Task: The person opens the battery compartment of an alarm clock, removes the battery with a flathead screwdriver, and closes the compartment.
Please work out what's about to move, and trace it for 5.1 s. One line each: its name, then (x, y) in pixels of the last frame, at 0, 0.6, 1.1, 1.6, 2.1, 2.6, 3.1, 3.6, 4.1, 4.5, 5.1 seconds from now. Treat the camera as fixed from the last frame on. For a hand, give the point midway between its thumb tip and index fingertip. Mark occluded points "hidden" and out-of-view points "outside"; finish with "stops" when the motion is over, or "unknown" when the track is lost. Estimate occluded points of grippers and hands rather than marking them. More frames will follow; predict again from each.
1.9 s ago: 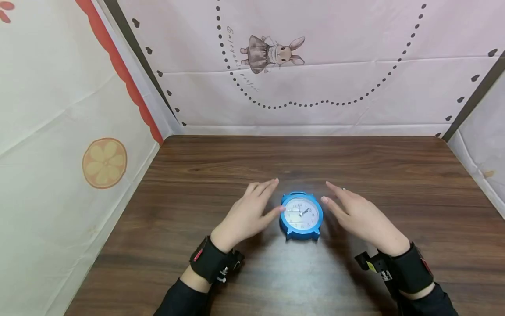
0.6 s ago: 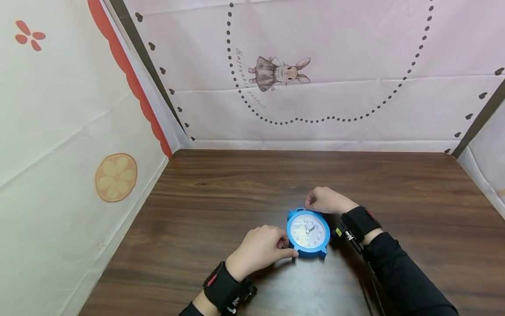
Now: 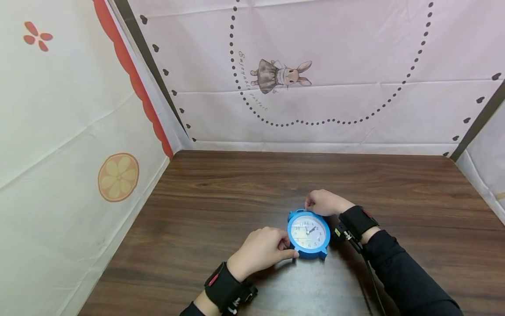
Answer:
blue alarm clock: (309, 233) (307, 229) (308, 229) (307, 233) (307, 234) (309, 233) (310, 237) (322, 245) (316, 235) (308, 230) (307, 234)
blue battery cover: hidden hidden hidden hidden hidden hidden hidden hidden (306, 238) (295, 231) (296, 233)
left hand: (282, 251) (279, 251) (279, 252) (277, 249) (276, 248) (276, 246) (275, 245) (277, 244) (286, 236) (285, 233) (282, 232)
right hand: (295, 208) (295, 200) (297, 197) (299, 207) (300, 213) (299, 214) (297, 216) (298, 224) (306, 218) (320, 215) (326, 227)

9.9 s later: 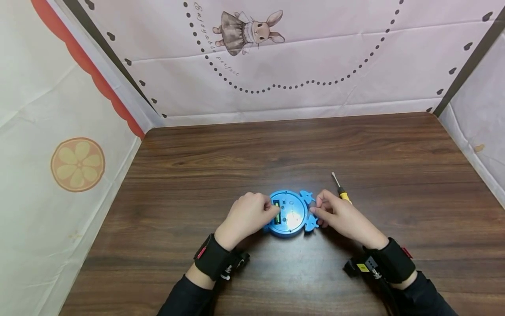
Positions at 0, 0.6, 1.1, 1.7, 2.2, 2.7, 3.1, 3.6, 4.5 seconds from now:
blue battery cover: hidden (268, 205) hidden hidden hidden hidden hidden hidden (235, 185)
left hand: (258, 211) (255, 208) (257, 210) (256, 209) (255, 209) (256, 210) (254, 208) (255, 206) (224, 188)

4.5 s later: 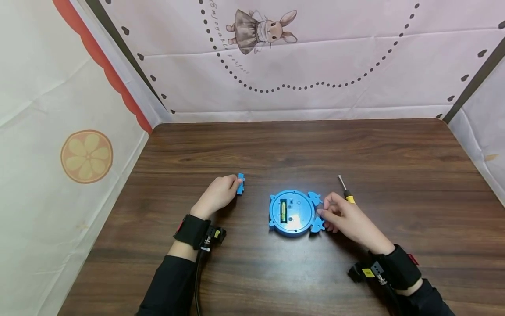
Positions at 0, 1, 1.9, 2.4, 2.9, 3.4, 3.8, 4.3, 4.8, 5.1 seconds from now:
left hand: (230, 186) (232, 184) (248, 189) (266, 207) stops
right hand: (310, 211) (312, 210) (312, 211) (312, 210) (313, 210) (345, 191) (340, 203) (340, 207) (341, 207) (339, 201)

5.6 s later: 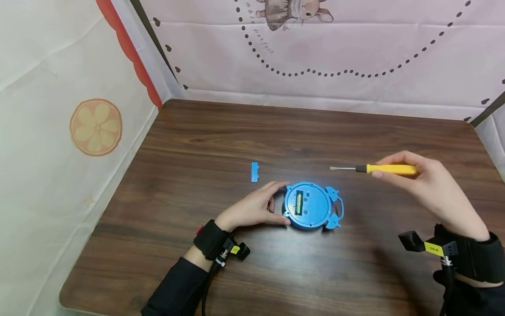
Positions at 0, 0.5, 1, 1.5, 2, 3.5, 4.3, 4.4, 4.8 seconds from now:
yellow-handled flathead screwdriver: (371, 169) (320, 167) (316, 180) (323, 185) (338, 199) (369, 196) (338, 201) (336, 201) (329, 194)
green and yellow battery: (299, 203) (299, 203) (297, 205) (299, 202) (307, 200) (311, 205) (306, 205) stops
right hand: (365, 171) (314, 171) (310, 181) (318, 186) (332, 199) (361, 198) (330, 200) (328, 200) (320, 197)

